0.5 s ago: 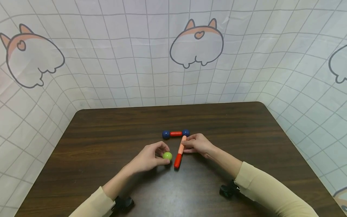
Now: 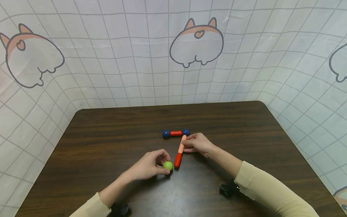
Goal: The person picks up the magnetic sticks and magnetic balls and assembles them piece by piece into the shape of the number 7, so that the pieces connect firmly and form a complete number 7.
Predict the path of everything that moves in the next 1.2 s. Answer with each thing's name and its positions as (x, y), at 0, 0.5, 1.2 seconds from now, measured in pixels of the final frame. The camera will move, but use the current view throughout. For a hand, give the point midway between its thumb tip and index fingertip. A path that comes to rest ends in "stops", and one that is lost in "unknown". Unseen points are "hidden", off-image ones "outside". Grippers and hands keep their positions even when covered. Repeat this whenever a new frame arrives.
lime green magnetic ball: (168, 166) (172, 171) (175, 171)
left hand: (169, 164) (174, 170) (176, 170)

